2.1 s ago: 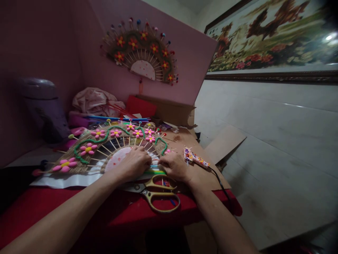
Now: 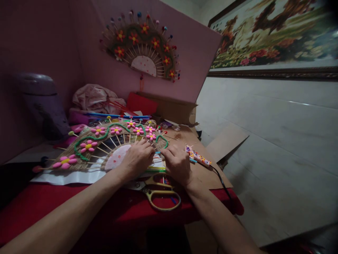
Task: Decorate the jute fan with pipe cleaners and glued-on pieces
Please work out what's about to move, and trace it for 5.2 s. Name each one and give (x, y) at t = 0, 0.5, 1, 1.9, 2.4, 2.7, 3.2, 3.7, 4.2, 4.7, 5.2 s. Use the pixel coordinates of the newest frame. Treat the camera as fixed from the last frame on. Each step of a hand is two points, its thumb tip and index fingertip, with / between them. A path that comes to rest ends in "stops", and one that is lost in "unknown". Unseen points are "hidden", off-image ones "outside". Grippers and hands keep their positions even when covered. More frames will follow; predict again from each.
light blue pipe cleaner: (158, 153) (153, 140) (153, 146) (154, 145) (153, 145) (152, 149) (153, 146) (152, 149) (153, 145) stops
left hand: (153, 152)/(152, 156) (148, 143)/(150, 145) (150, 146)/(151, 151) (152, 150)/(154, 153) (155, 146)/(153, 148) (154, 152)/(152, 154) (154, 146)/(154, 147) (153, 151)/(153, 154) (153, 144)/(153, 142) (154, 146)/(152, 149) (154, 146)/(152, 150)
right hand: (165, 155)/(161, 154) (157, 142)/(154, 144) (157, 147)/(155, 150) (159, 148)/(156, 149) (158, 149)/(154, 150) (158, 149)/(154, 151) (159, 150)/(154, 150) (157, 149)/(155, 151) (159, 150)/(155, 149) (155, 152)/(153, 154) (157, 150)/(155, 150)

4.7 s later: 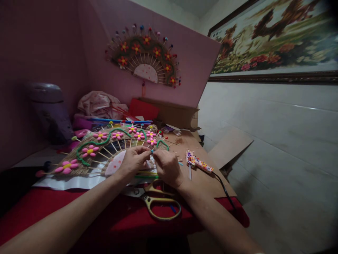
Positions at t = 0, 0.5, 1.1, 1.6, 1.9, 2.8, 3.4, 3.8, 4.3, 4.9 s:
left hand: (154, 151)/(152, 155) (154, 152)/(152, 155) (149, 159)/(153, 160) (154, 153)/(153, 153) (153, 155)/(152, 157) (156, 157)/(154, 159) (155, 152)/(154, 154) (152, 156)/(154, 156) (157, 152)/(155, 153) (156, 150)/(152, 154)

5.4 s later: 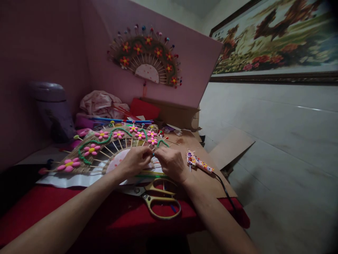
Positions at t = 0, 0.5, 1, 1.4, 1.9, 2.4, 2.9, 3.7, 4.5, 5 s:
left hand: (153, 156)/(153, 158) (156, 149)/(151, 153) (156, 151)/(152, 153) (153, 151)/(150, 154) (157, 151)/(153, 154) (156, 152)/(156, 153) (157, 155)/(156, 158) (157, 156)/(157, 156) (152, 153)/(151, 155) (157, 151)/(153, 154)
right hand: (159, 156)/(154, 156) (159, 155)/(155, 156) (158, 155)/(154, 156) (155, 158)/(154, 160) (156, 155)/(154, 159) (156, 156)/(156, 160) (157, 158)/(157, 162) (159, 157)/(158, 161) (156, 159)/(154, 161) (156, 152)/(154, 157)

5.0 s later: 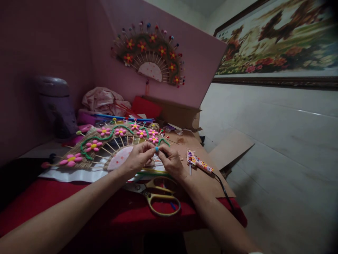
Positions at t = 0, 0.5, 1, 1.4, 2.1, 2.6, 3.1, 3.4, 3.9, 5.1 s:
light blue pipe cleaner: (157, 149) (157, 149) (157, 153) (156, 152) (157, 150) (155, 150) (156, 153) (160, 156) (159, 154) (158, 147)
left hand: (159, 149)/(155, 152) (159, 150)/(158, 149) (157, 153)/(157, 154) (159, 153)/(157, 154) (160, 151)/(157, 151) (156, 151)/(154, 152) (157, 155)/(156, 159) (163, 158)/(158, 161) (161, 154)/(159, 156) (160, 148)/(156, 150)

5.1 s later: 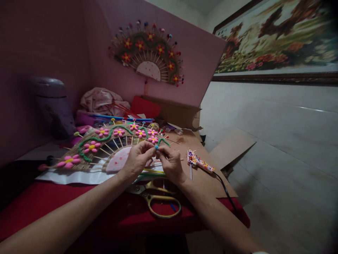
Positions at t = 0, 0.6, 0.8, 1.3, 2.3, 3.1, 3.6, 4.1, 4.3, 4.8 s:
left hand: (159, 148)/(155, 151) (157, 155)/(158, 155) (158, 153)/(157, 155) (157, 153)/(156, 154) (157, 155)/(156, 157) (152, 149)/(152, 154) (158, 150)/(155, 151) stops

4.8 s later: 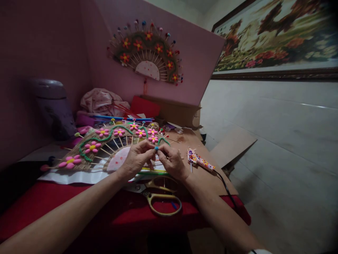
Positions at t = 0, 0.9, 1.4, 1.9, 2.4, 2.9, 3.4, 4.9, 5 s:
light blue pipe cleaner: (156, 148) (157, 151) (156, 148) (155, 151) (155, 154) (153, 154) (155, 148) stops
left hand: (159, 150)/(155, 151) (160, 153)/(156, 155) (160, 149)/(158, 151) (158, 152)/(155, 155) (156, 156)/(151, 163) (153, 157)/(149, 164) (158, 149)/(156, 152) stops

